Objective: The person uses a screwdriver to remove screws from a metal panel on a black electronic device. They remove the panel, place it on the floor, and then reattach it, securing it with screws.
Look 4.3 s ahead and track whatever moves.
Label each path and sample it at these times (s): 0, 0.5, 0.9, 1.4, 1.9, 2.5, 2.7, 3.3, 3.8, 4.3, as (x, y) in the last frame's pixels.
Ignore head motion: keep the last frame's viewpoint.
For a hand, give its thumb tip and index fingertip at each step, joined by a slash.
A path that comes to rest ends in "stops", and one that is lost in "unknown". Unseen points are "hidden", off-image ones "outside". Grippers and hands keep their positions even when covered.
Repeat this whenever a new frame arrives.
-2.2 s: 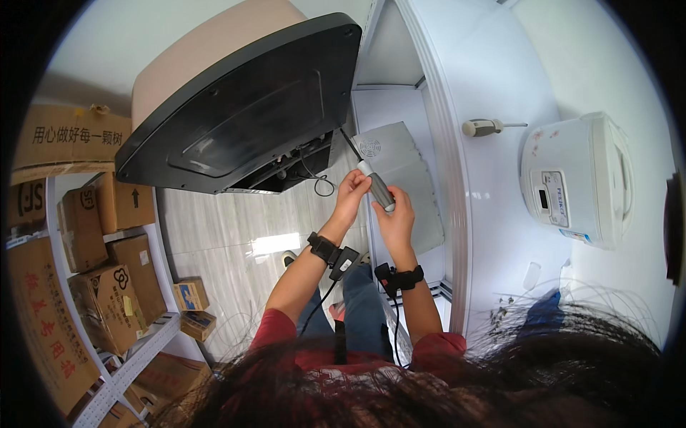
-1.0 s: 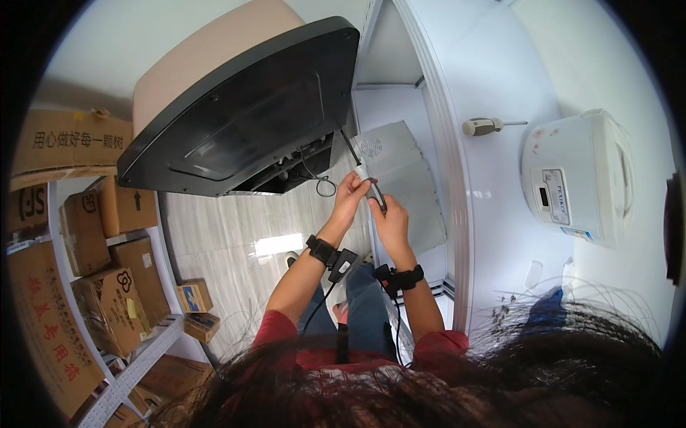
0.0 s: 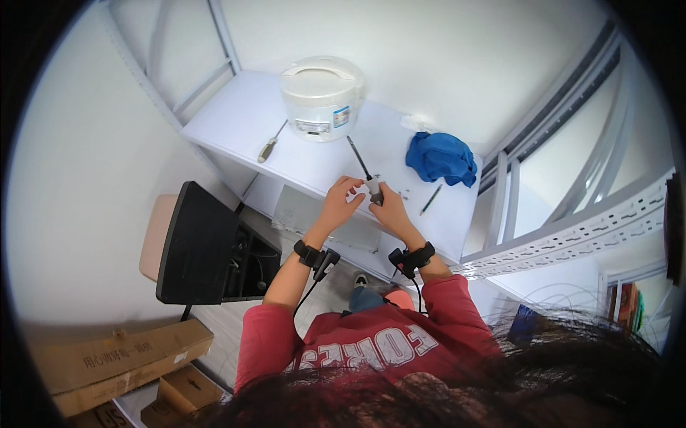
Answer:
grey-handled screwdriver with black shaft: (371, 182) (389, 189) (385, 190) (386, 191) (386, 188) (383, 186) (373, 189) (327, 212) (305, 229) (285, 242)
small metal screw: hidden hidden hidden hidden hidden (366, 176) (353, 177) (286, 188) (267, 211) (254, 233)
left hand: (362, 195)/(363, 182) (367, 198)/(367, 190) (371, 197)/(371, 191) (377, 197)/(377, 190) (378, 193)/(378, 187) (363, 177)/(365, 176) (349, 175)/(352, 174) (283, 187)/(286, 186) (263, 210)/(266, 210) (251, 235)/(253, 229)
right hand: (372, 204)/(376, 195) (392, 210)/(395, 199) (387, 211)/(390, 199) (386, 210)/(390, 199) (387, 209)/(391, 198) (384, 208)/(388, 197) (377, 210)/(380, 198) (339, 229)/(338, 217) (315, 243)/(318, 232) (293, 254)/(295, 244)

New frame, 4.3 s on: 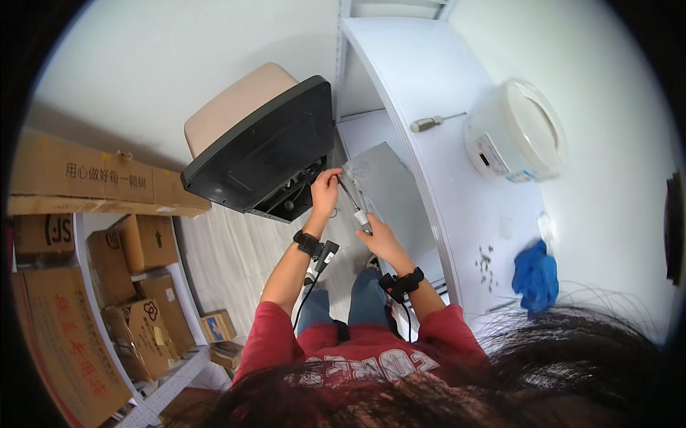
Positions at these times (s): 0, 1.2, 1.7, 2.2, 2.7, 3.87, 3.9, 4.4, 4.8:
grey-handled screwdriver with black shaft: (359, 213) (349, 188) stops
small metal screw: (338, 175) (331, 157) hidden hidden hidden hidden hidden hidden hidden
left hand: (333, 176)/(339, 170) (337, 171)/(341, 161) (348, 195)/(348, 188) (351, 181)/(353, 186) (354, 182)/(356, 180) (350, 182)/(346, 177) (350, 183)/(346, 177) (353, 187)/(346, 180) (353, 189)/(347, 181)
right hand: (357, 231)/(366, 222) (349, 202)/(355, 193) (350, 201)/(358, 191) (355, 197)/(363, 184) (360, 193)/(366, 188) (357, 196)/(363, 193) (357, 196)/(363, 195) (360, 198)/(361, 200) (360, 200)/(362, 202)

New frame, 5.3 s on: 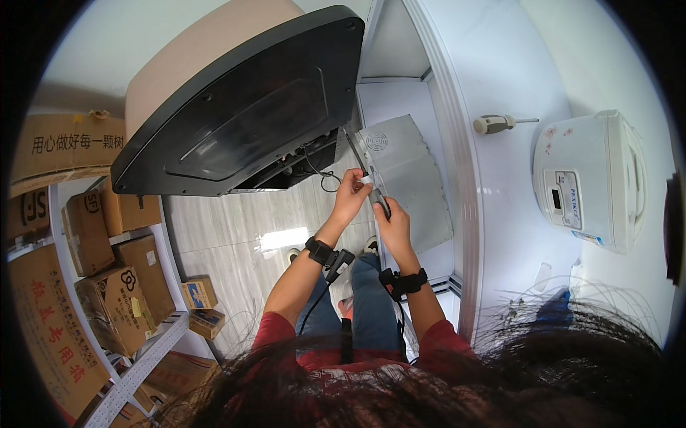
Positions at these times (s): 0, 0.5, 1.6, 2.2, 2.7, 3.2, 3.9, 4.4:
grey-handled screwdriver with black shaft: (368, 179) (374, 200) (531, 333) (524, 314) (519, 307) (520, 311) (448, 265) (406, 246)
small metal screw: hidden (380, 148) (580, 292) hidden hidden hidden hidden hidden
small metal screw: hidden hidden hidden hidden hidden hidden (426, 172) (369, 163)
left hand: (371, 185)/(364, 172) (370, 174)/(372, 162) (584, 290)/(583, 287) (515, 299)/(516, 294) (502, 287)/(505, 284) (519, 289)/(520, 286) (423, 165)/(430, 162) (359, 151)/(372, 153)
right hand: (375, 205)/(382, 198) (362, 224)/(378, 211) (503, 347)/(521, 350) (502, 328)/(515, 329) (499, 324)/(511, 323) (499, 329)/(511, 328) (439, 299)/(461, 285) (404, 283)/(426, 269)

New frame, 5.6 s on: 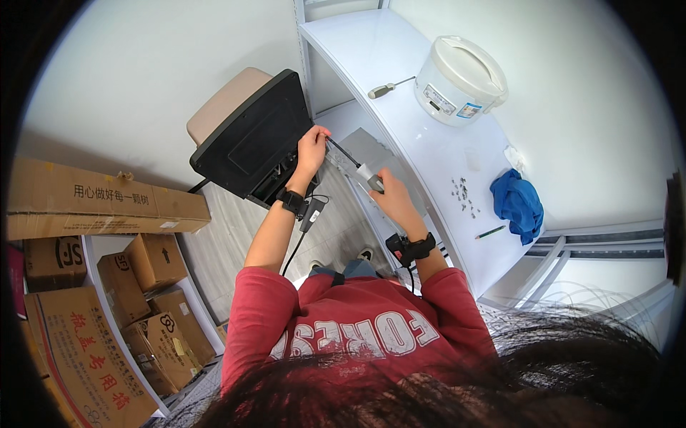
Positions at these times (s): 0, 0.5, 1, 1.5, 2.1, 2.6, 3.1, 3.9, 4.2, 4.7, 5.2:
grey-handled screwdriver with black shaft: (362, 169) (351, 176) (342, 173) (338, 166) (334, 163) (334, 159) stops
small metal screw: (327, 137) (323, 146) (314, 148) (315, 144) (310, 141) (307, 137) hidden hidden hidden hidden hidden
left hand: (322, 133)/(328, 135) (318, 141)/(323, 142) (315, 148)/(311, 144) (315, 156)/(314, 143) (314, 153)/(308, 144) (337, 165)/(339, 166) (340, 159)/(340, 160) (337, 157)/(330, 154) stops
right hand: (370, 191)/(379, 177) (358, 198)/(367, 188) (347, 190)/(354, 180) (342, 180)/(348, 171) (339, 177)/(344, 168) (343, 171)/(350, 161) (346, 166)/(353, 157) (345, 172)/(352, 168) (346, 169)/(353, 163) stops

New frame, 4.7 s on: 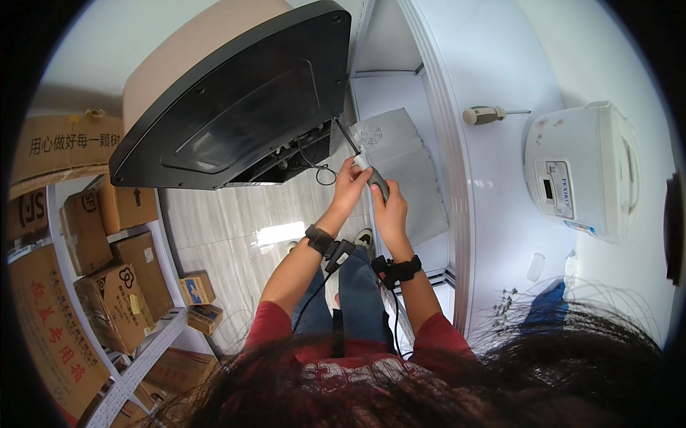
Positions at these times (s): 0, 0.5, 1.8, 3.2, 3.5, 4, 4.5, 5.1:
left hand: (370, 168)/(360, 156) (366, 169)/(361, 158) (366, 169)/(364, 172) (364, 172)/(367, 176) (369, 172)/(368, 174) stops

